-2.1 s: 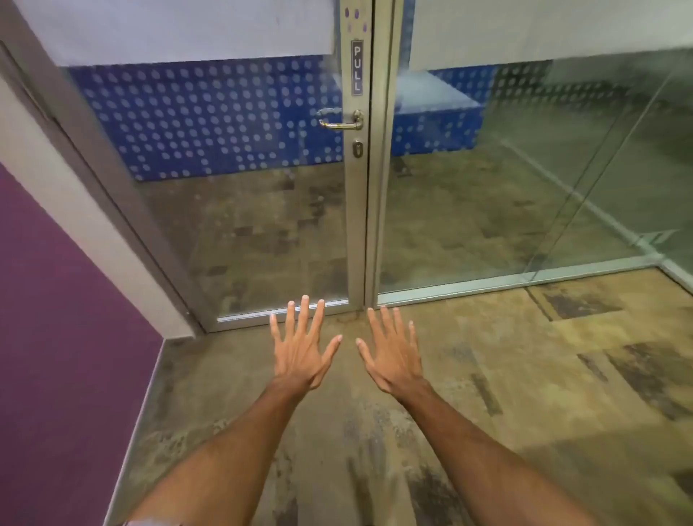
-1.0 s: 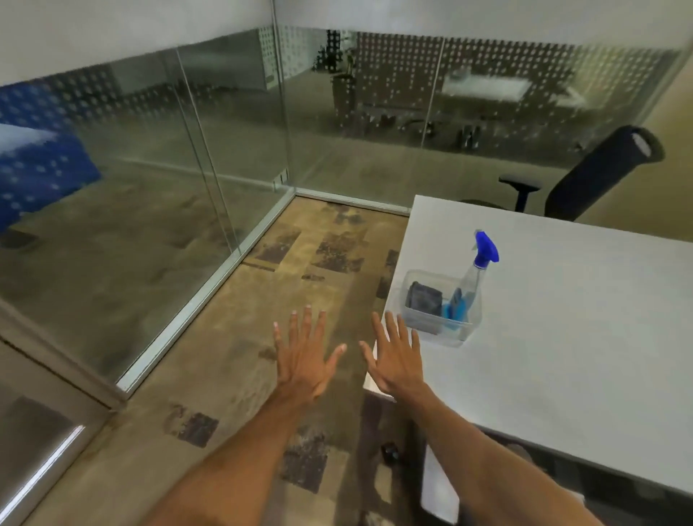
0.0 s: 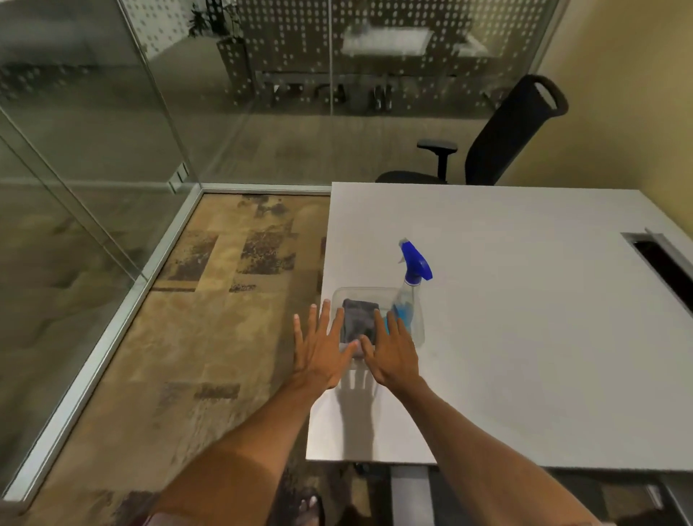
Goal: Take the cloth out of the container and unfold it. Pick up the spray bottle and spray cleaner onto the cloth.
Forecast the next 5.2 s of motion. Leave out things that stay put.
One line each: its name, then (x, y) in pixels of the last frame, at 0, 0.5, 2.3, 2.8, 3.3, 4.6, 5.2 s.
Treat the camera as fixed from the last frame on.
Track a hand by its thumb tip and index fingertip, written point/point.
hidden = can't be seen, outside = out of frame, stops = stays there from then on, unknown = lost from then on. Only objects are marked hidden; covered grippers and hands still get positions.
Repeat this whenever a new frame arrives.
gray cleaning cloth: (360, 322) (366, 317) (313, 299) (294, 280) (281, 259) (304, 211) (279, 201)
spray bottle with blue nozzle: (407, 295) (407, 295) (407, 295) (407, 295) (407, 295) (406, 299) (409, 268)
left hand: (358, 336)/(338, 299) (359, 324)/(353, 295) unknown
right hand: (359, 329)/(377, 307) (359, 310)/(370, 303) (309, 273)/(313, 247) (317, 241)/(325, 242) (322, 243)/(324, 231) (394, 282)/(403, 275) (391, 241)/(398, 218)

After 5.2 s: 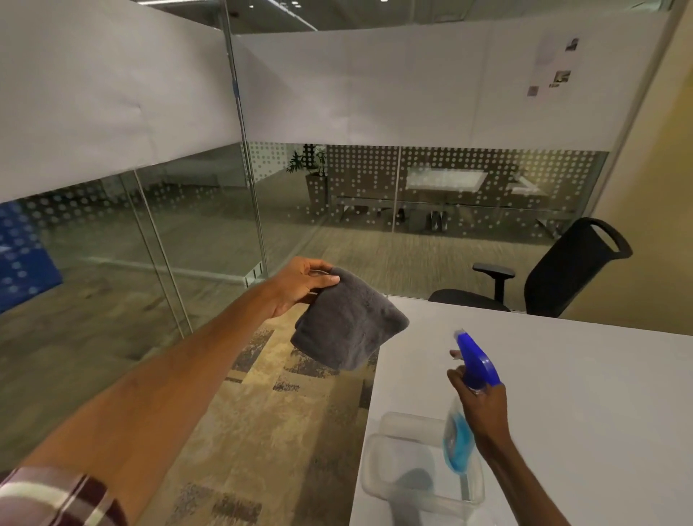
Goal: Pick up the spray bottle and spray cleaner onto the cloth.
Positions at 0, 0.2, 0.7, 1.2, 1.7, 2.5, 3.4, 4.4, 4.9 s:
gray cleaning cloth: (346, 322) (349, 313) (345, 316) (346, 322) (346, 319) (342, 321) (347, 330) (305, 384) (303, 385)
spray bottle with blue nozzle: (467, 407) (436, 414) (401, 430) (410, 429) (423, 444) (393, 435) (424, 443) (468, 445) (466, 445)
left hand: (337, 281)/(341, 277) (339, 272)/(343, 268) (337, 274)/(341, 271) (336, 278)/(341, 275) (332, 273)/(338, 270) (335, 280)/(340, 276) (340, 285)/(344, 281) (299, 340)/(303, 335) (295, 343)/(300, 338)
right hand: (448, 375)/(457, 353) (414, 375)/(422, 358) (371, 372)/(388, 372) (386, 374)/(403, 368) (400, 400)/(415, 390) (358, 389)/(380, 382) (393, 399)/(413, 395) (453, 413)/(461, 393) (450, 416)/(458, 399)

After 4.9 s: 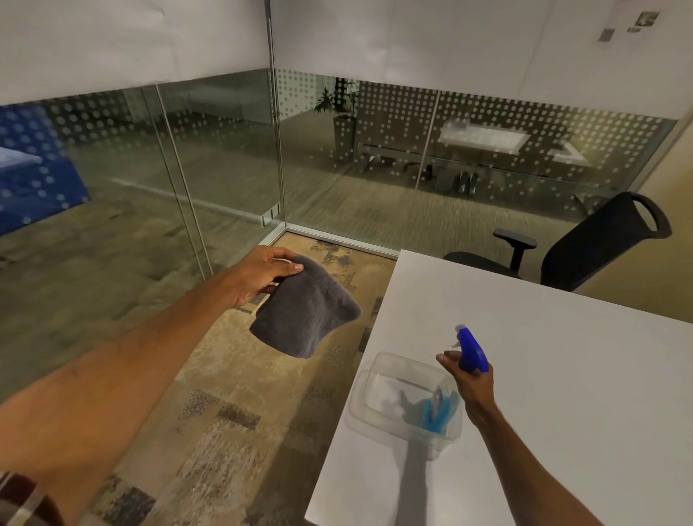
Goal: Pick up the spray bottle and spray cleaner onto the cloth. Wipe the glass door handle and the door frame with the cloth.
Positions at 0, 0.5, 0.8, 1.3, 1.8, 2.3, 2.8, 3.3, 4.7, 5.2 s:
gray cleaning cloth: (304, 309) (276, 317) (160, 343) outside outside outside outside outside outside outside
left hand: (301, 269)/(305, 265) (267, 276)/(273, 272) (159, 294)/(162, 291) outside outside outside outside outside outside outside
right hand: (441, 360)/(452, 347) (361, 374)/(401, 366) (179, 345)/(201, 294) outside outside outside outside outside outside outside

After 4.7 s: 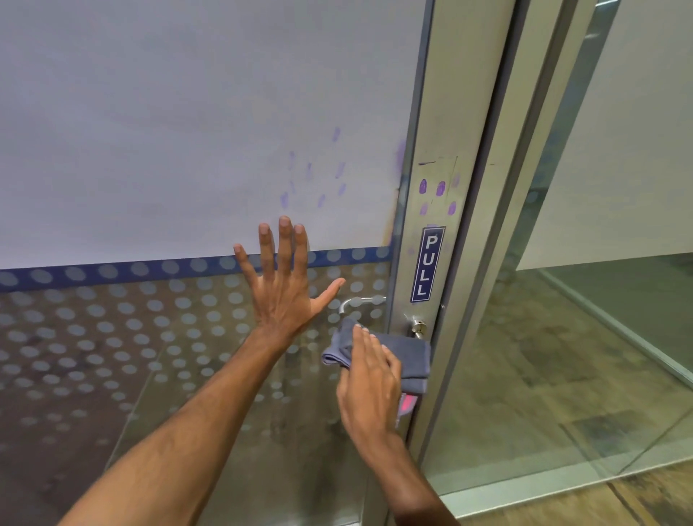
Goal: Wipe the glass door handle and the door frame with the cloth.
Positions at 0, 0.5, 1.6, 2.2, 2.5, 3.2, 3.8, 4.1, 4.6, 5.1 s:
gray cleaning cloth: (384, 361) (423, 360) (430, 346) (419, 370) (414, 396) (371, 370) (404, 375) (407, 375) (351, 372) (387, 405)
right hand: (341, 384)/(350, 340) (429, 392)/(401, 347) (435, 359)/(410, 318) (431, 364)/(418, 353) (432, 387)/(413, 385) (338, 375)/(345, 330) (411, 394)/(374, 356) (414, 357)/(424, 347) (381, 363)/(357, 347) (386, 366)/(390, 362)

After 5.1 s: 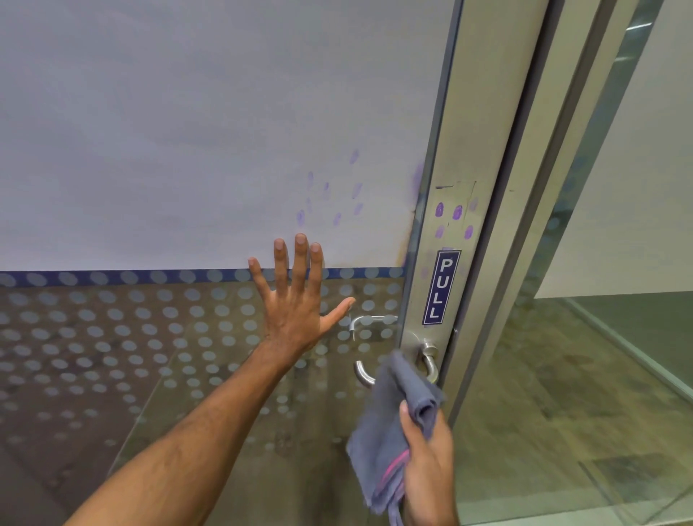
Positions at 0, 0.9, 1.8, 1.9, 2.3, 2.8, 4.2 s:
gray cleaning cloth: (392, 432) (435, 379) (492, 325) (484, 280) (436, 291) (443, 233) (446, 247)
right hand: (393, 390)/(397, 386) (418, 390)/(417, 354) (474, 326)/(519, 304) (457, 281)/(510, 261) (413, 285)/(458, 256) (412, 236)/(455, 189) (435, 236)/(483, 208)

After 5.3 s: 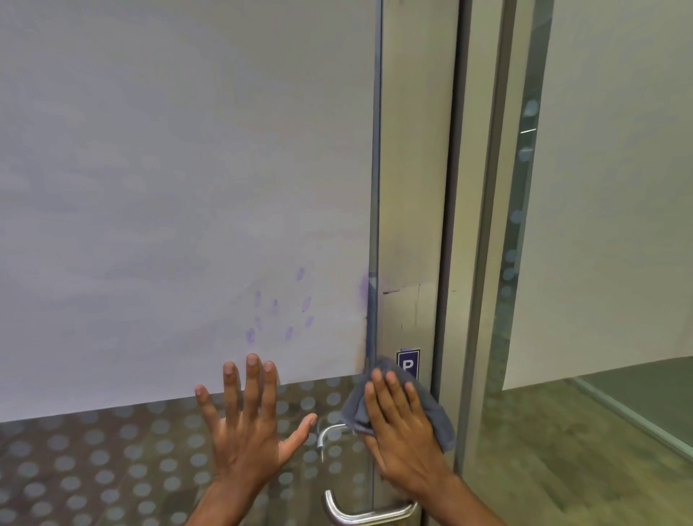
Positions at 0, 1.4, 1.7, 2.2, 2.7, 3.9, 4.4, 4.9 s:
gray cleaning cloth: (396, 407) (407, 327) (410, 431) (441, 413) (416, 462) (424, 480) (397, 507) outside
right hand: (363, 421)/(371, 376) (388, 333)/(422, 281) (401, 423)/(414, 375) (443, 398)/(446, 351) (414, 469)/(420, 432) (399, 494)/(392, 457) unknown

